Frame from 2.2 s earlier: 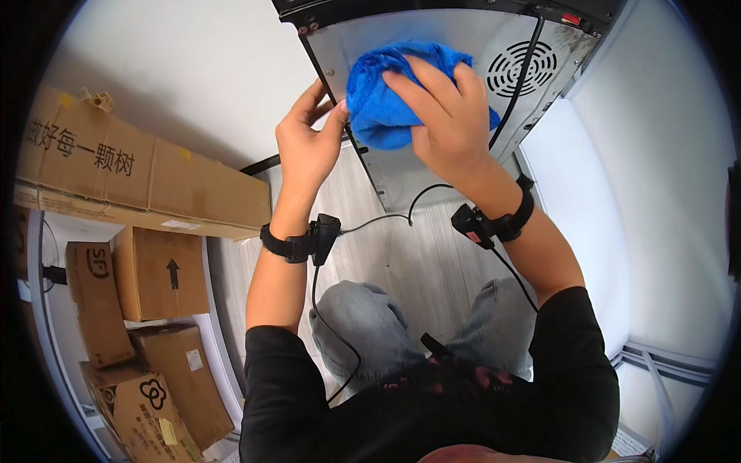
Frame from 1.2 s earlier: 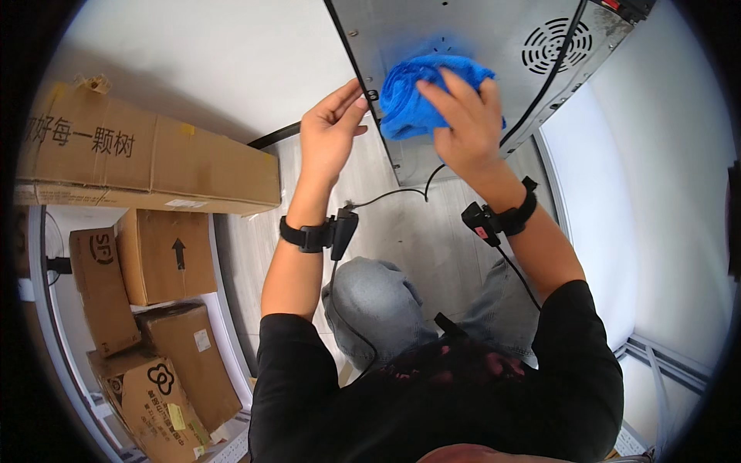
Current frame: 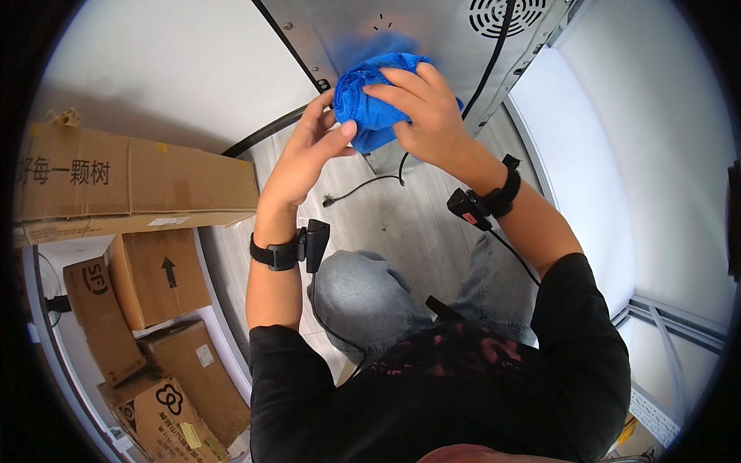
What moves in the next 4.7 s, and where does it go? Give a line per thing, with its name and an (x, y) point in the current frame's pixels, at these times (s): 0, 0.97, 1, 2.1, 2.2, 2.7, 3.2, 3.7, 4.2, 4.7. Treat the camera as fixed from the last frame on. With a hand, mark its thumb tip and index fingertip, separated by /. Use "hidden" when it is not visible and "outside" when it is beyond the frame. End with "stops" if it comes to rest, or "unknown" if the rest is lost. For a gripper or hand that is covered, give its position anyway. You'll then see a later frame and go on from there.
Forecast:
blue cloth: (380, 98) (340, 160) (343, 161) (310, 83) (325, 82) (335, 104) (348, 124) (323, 148) (486, 100) (510, 56)
black power cord: (469, 109) (469, 109) (469, 109) (469, 109) (469, 109) (469, 109) (469, 109) (469, 109) (469, 109) (468, 91)
left hand: (356, 123)/(343, 91) (334, 173)/(326, 144) (341, 171)/(333, 143) (315, 96)/(281, 69) (329, 92)/(298, 64) (336, 110)/(318, 82) (348, 131)/(338, 114) (334, 150)/(319, 124) (434, 128)/(432, 79) (484, 89)/(472, 83)
right hand: (401, 107)/(374, 91) (348, 175)/(325, 118) (348, 179)/(325, 115) (277, 33)/(233, 14) (292, 24)/(259, 8) (317, 55)/(308, 48) (338, 73)/(348, 76) (355, 165)/(333, 132) (479, 151)/(531, 74) (517, 81)/(499, 66)

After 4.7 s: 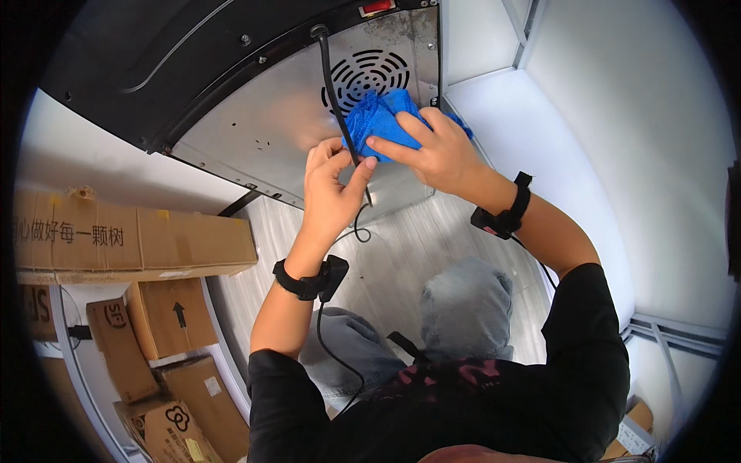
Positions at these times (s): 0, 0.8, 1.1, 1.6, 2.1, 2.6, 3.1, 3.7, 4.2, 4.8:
blue cloth: (391, 125) (456, 175) (491, 199) hidden hidden hidden hidden hidden hidden hidden
black power cord: (359, 169) (369, 191) (361, 219) stops
left hand: (371, 164)/(362, 161) (381, 205)/(365, 194) (396, 260)/(400, 219) unknown
right hand: (407, 146)/(375, 143) (463, 199)/(449, 149) (483, 235)/(508, 134) unknown

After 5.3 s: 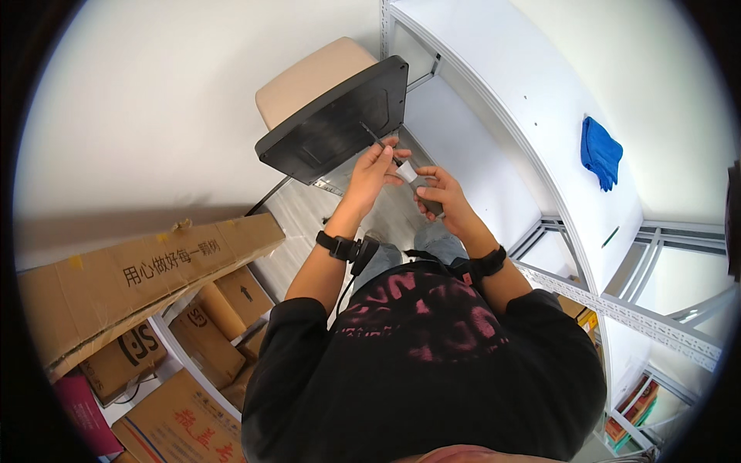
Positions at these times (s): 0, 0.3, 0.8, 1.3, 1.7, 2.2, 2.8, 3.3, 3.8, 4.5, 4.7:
gray-handled screwdriver: (406, 171) (409, 165) (382, 161) (368, 158) (368, 156) (367, 154) stops
left hand: (387, 147)/(396, 141) (373, 132)/(382, 129) (342, 129)/(348, 122) (342, 120)/(348, 113) (343, 118)/(346, 111) (342, 117)/(345, 110) (339, 117)/(344, 109) (341, 115)/(345, 109) (346, 115)/(350, 113) (353, 117)/(357, 126) (356, 123)/(358, 131)
right hand: (421, 188)/(419, 177) (424, 185)/(423, 172) (400, 179)/(393, 175) (390, 176)/(382, 178) (389, 174)/(381, 178) (390, 171)/(380, 175) (389, 170)/(380, 172) (376, 174)/(382, 164) (379, 178)/(381, 161) (396, 170)/(380, 167) (383, 178)/(380, 169)

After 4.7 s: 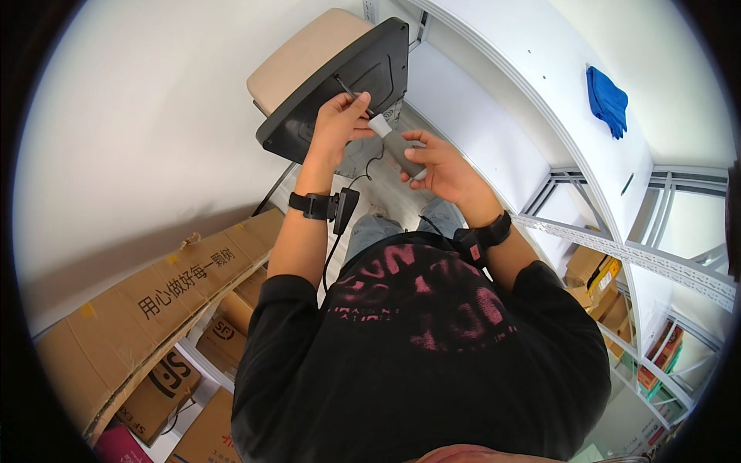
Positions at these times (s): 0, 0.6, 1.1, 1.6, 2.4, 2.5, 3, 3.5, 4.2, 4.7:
gray-handled screwdriver: (380, 125) (387, 121) (384, 123) (387, 126) (392, 125) (394, 127) (458, 138) (563, 167) (580, 141) (532, 86)
small metal screw: hidden (340, 78) (337, 77) (338, 77) (339, 78) (341, 79) (417, 83) (500, 89) (569, 103) (570, 103)
left hand: (365, 95)/(368, 104) (372, 97)/(374, 109) (371, 98)/(376, 108) (368, 98)/(373, 102) (345, 91)/(355, 84) (338, 89)/(354, 84) (406, 79)/(418, 85) (547, 90)/(545, 96) (560, 105)/(561, 101) (481, 68)/(482, 70)
right hand: (409, 150)/(400, 140) (406, 151)/(412, 126) (404, 158)/(408, 134) (403, 157)/(404, 135) (408, 162)/(406, 131) (409, 163)/(405, 132) (470, 172)/(467, 146) (561, 194)/(565, 177) (579, 163)/(579, 151) (543, 115)/(534, 99)

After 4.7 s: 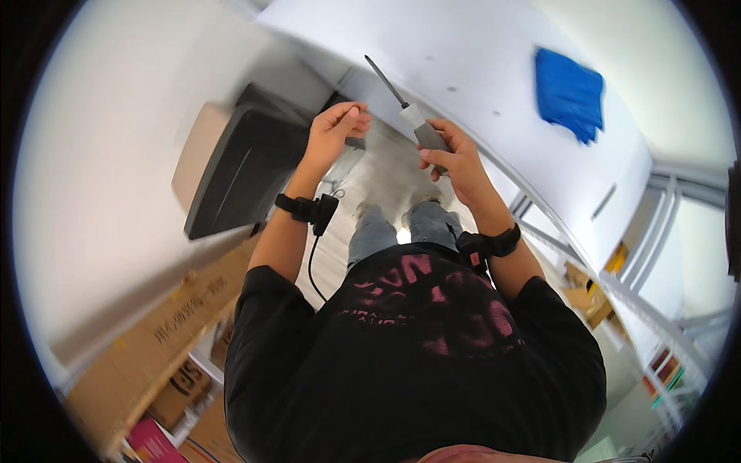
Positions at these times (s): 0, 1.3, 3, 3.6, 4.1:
gray-handled screwdriver: (412, 116) (303, 142) (298, 139) stops
left hand: (353, 110)/(364, 106) (266, 115)/(281, 107) (273, 112)/(281, 113) (277, 115)/(285, 121) (278, 115)/(285, 121)
right hand: (426, 154)/(423, 130) (326, 156)/(323, 150) (314, 166)/(319, 139) (312, 165)/(318, 147) (314, 165)/(319, 149)

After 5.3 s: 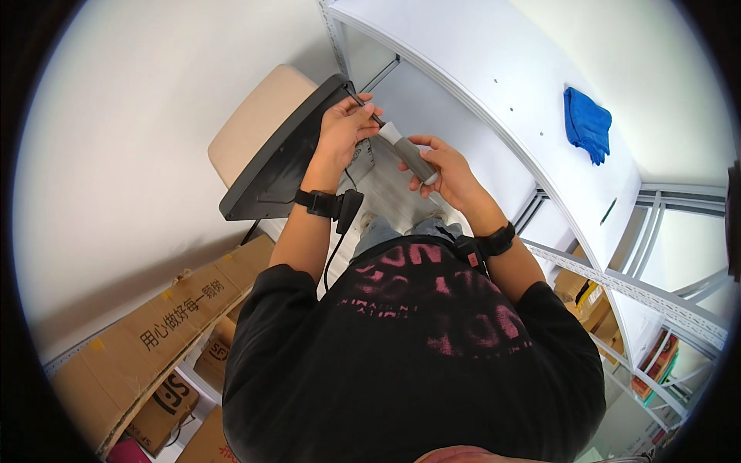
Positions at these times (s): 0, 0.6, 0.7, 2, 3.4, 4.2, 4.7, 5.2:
gray-handled screwdriver: (390, 132) (394, 132) (394, 132) (461, 154) (552, 174) (397, 157) (393, 151) (392, 150)
small metal screw: (346, 88) (347, 88) (347, 88) (421, 104) hidden (538, 137) stops
left hand: (370, 101)/(372, 98) (364, 99)/(368, 94) (363, 99)/(368, 94) (413, 100)/(422, 104) (515, 139)/(514, 133) (367, 132)/(371, 128) (366, 126)/(367, 121) (364, 126)/(365, 121)
right hand: (419, 152)/(408, 143) (415, 155)/(410, 143) (414, 155)/(411, 142) (475, 185)/(472, 163) (557, 201)/(557, 183) (421, 170)/(413, 168) (419, 165)/(411, 163) (413, 166)/(411, 161)

